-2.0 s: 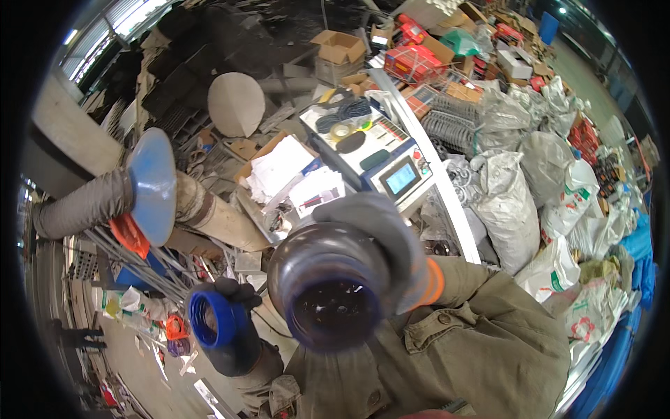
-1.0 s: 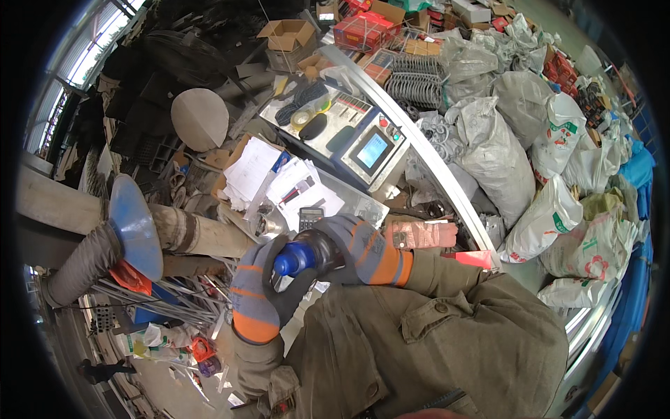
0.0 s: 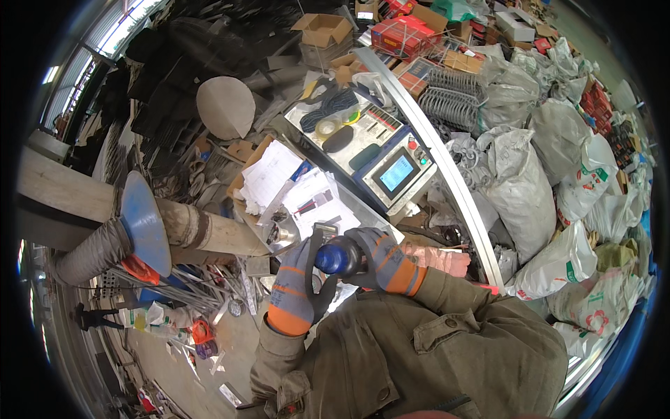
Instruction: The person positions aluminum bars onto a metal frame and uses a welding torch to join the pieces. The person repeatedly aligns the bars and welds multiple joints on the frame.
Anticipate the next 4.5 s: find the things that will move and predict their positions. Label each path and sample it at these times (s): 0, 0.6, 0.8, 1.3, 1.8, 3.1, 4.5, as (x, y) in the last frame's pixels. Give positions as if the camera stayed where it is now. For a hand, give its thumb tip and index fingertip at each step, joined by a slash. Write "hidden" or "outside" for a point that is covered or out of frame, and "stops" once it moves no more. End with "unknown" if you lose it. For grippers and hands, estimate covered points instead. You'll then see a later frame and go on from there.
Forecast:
dark translucent bottle: (347, 256) (372, 137) (372, 118) (378, 123) (376, 123) hidden hidden
blue bottle cap: (332, 259) (368, 126) (370, 106) (378, 108) (376, 104) hidden hidden
left hand: (343, 280)/(319, 229) (317, 303)/(293, 293) (340, 353)/(328, 353) (381, 385)/(377, 394) (394, 384)/(397, 389) (440, 391)/(438, 383) (494, 410)/(492, 404)
right hand: (345, 282)/(347, 234) (364, 150)/(375, 130) (364, 126)/(374, 109) (359, 125)/(359, 114) (418, 188)/(415, 181) outside outside

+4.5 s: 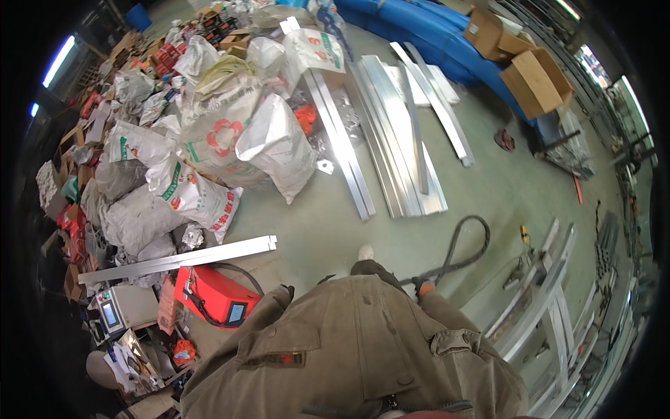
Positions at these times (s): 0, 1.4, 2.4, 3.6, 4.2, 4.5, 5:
white woven sack with red and green print: (316, 50) (316, 50) (316, 50) (320, 71) (317, 43) (279, 75) (281, 70)
aluminum square bar: (341, 136) (341, 136) (348, 115) (329, 90) (384, 97) (404, 108) (428, 124)
aluminum square bar: (333, 140) (333, 140) (340, 118) (318, 93) (375, 98) (394, 108) (418, 123)
left hand: (294, 296)/(290, 294) (291, 284)/(283, 293) (301, 267)/(299, 276) (331, 72)/(318, 79) (297, 38)/(292, 45) (263, 78)/(258, 80) (270, 82)/(277, 74)
right hand: (409, 282)/(415, 283) (332, 117)/(354, 103) (330, 113)/(347, 101) (361, 132)/(373, 117) (370, 136)/(397, 126) (380, 145)/(411, 140) (379, 160)/(413, 160)

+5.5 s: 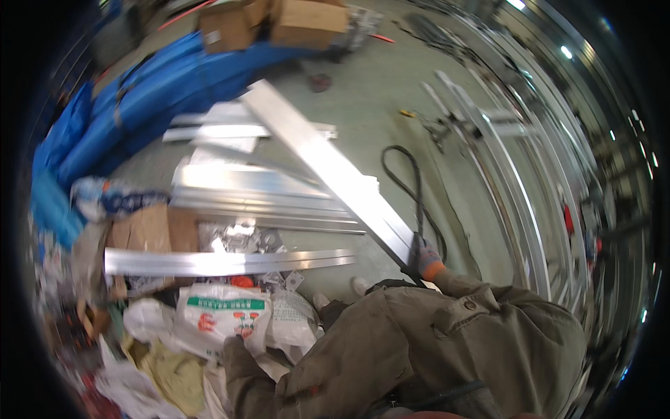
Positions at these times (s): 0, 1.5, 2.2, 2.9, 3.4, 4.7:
aluminum square bar: (337, 168) (564, 203) (558, 144) (538, 104) (525, 102) (505, 107)
aluminum square bar: (327, 178) (559, 221) (558, 158) (545, 143) (551, 189) (532, 243)
left hand: (238, 335)/(227, 337) (455, 195)/(460, 163) (497, 154)/(501, 134) (491, 116)/(482, 109) (486, 111)/(477, 104) (477, 116)/(471, 110)
right hand: (402, 271)/(420, 237) (586, 221)/(586, 214) (550, 152)/(550, 151) (547, 140)/(543, 140) (558, 187)/(554, 188) (555, 253)/(550, 251)

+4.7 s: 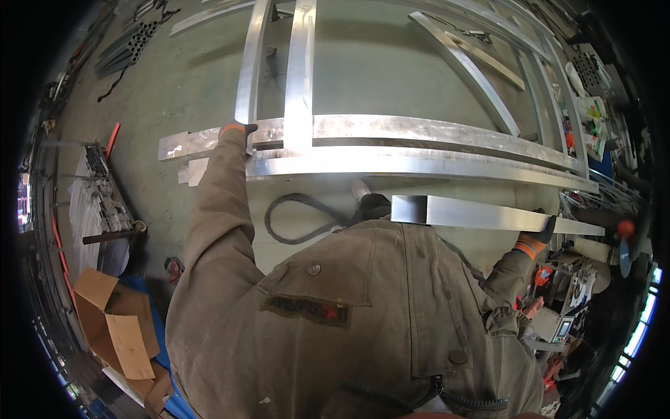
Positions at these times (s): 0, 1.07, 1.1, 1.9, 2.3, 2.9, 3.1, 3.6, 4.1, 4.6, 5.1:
aluminum square bar: (252, 52) (381, 4) stops
aluminum square bar: (513, 219) (572, 228) (577, 228) (609, 222) (602, 190) (603, 176) (604, 166) (602, 140) (595, 127) (587, 141) (585, 147)
left hand: (256, 127)/(239, 128) (469, 218)/(470, 186) (475, 218)/(476, 187) (560, 246)/(560, 235) (580, 212)/(576, 204) (579, 202)/(576, 190) (581, 202)/(579, 188) (578, 195)/(575, 179) stops
right hand: (554, 219)/(543, 211) (577, 221)/(573, 219) (582, 222)/(579, 221) (567, 251)/(570, 258) (568, 249)/(570, 253) (584, 238)/(586, 237) (591, 226)/(591, 225) (597, 187)/(596, 185) (591, 169)/(590, 166) (586, 170)/(581, 167) (585, 175)/(580, 171)

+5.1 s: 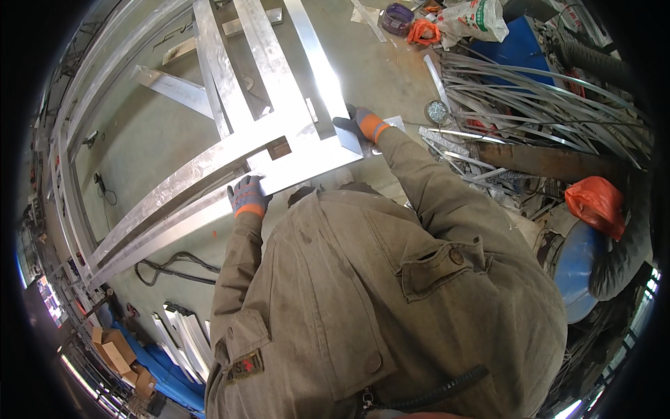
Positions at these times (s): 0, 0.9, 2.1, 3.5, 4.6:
aluminum square bar: (315, 54) (314, 57) (289, 18) (313, 63) (315, 70)
right hand: (333, 122)/(341, 109) (332, 126)/(339, 114) (324, 127)/(338, 105) (337, 119)/(345, 111) (340, 154)/(353, 137)

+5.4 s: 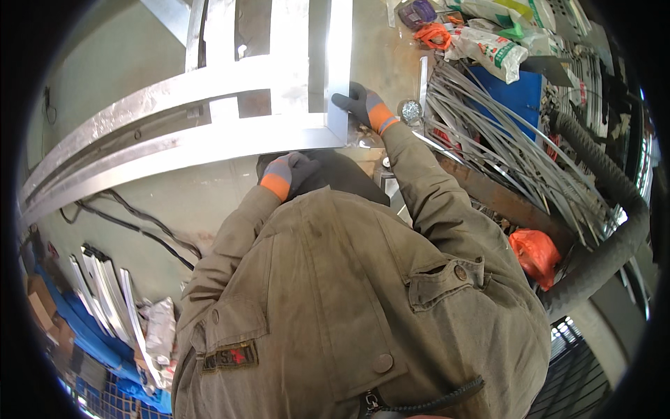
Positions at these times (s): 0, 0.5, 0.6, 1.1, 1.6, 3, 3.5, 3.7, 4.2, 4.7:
aluminum square bar: (339, 37) (334, 34) (334, 32) (341, 40) (341, 59) (355, 12) outside outside outside hidden
left hand: (315, 166)/(307, 167) (339, 150)/(335, 157) (342, 148)/(340, 153) (338, 139)/(338, 150) (341, 135)/(339, 150) (317, 232)/(318, 238) (319, 229)/(322, 230) (318, 229)/(321, 230) (306, 235)/(309, 233) (280, 276)/(279, 274)
right hand: (334, 98)/(341, 92) (333, 106)/(334, 98) (333, 108)/(334, 99) (330, 106)/(332, 98) (326, 102)/(333, 95) (338, 136)/(318, 106) (342, 121)/(321, 89) (344, 128)/(331, 90) (295, 165)/(286, 152) (210, 228)/(200, 220)

